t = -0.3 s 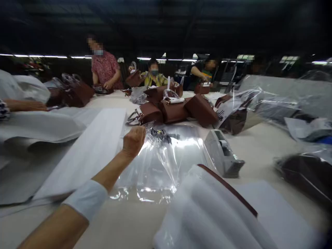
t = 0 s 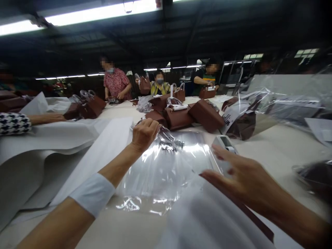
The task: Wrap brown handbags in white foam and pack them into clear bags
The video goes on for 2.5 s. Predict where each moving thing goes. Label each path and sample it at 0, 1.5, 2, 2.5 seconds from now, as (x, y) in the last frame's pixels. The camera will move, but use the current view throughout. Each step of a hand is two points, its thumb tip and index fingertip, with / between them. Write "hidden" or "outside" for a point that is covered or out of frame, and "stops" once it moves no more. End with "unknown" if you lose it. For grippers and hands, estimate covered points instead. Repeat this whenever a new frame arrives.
clear plastic bag with black logo: (161, 165) (168, 160) (158, 155) (168, 164)
left hand: (160, 126)/(156, 128) (178, 155)/(181, 152) (182, 155)/(188, 149) (171, 151)/(173, 147)

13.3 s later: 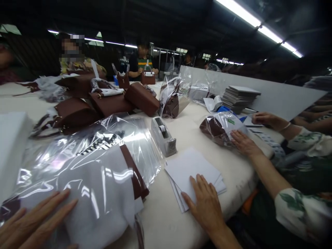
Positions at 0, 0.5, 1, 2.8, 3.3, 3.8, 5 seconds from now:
clear plastic bag with black logo: (93, 169) (93, 169) (93, 169) (93, 169) (94, 171) (91, 172) (76, 179)
white cardboard sheet: (192, 173) (193, 172) (190, 176) (219, 197) hidden hidden (73, 205)
right hand: (184, 193)/(191, 177) (169, 170)/(178, 160) (187, 159)/(184, 151) (228, 203)/(219, 194) unknown

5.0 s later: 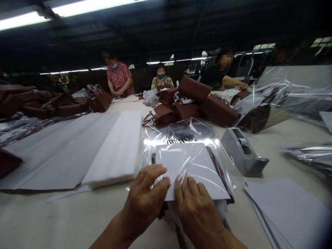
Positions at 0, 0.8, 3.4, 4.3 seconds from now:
brown handbag wrapped in white foam: (192, 183) (192, 183) (187, 167) (176, 147)
clear plastic bag with black logo: (187, 156) (190, 153) (190, 159) (180, 150)
white cardboard sheet: (189, 172) (185, 164) (184, 137) (172, 127)
white cardboard sheet: (288, 211) (301, 218) (224, 227) (195, 169)
left hand: (163, 182)/(168, 180) (183, 224)/(188, 196) (181, 165)/(181, 158) (174, 144)/(174, 143)
right hand: (181, 195)/(176, 176) (253, 186)/(260, 187) outside (184, 157)/(188, 159)

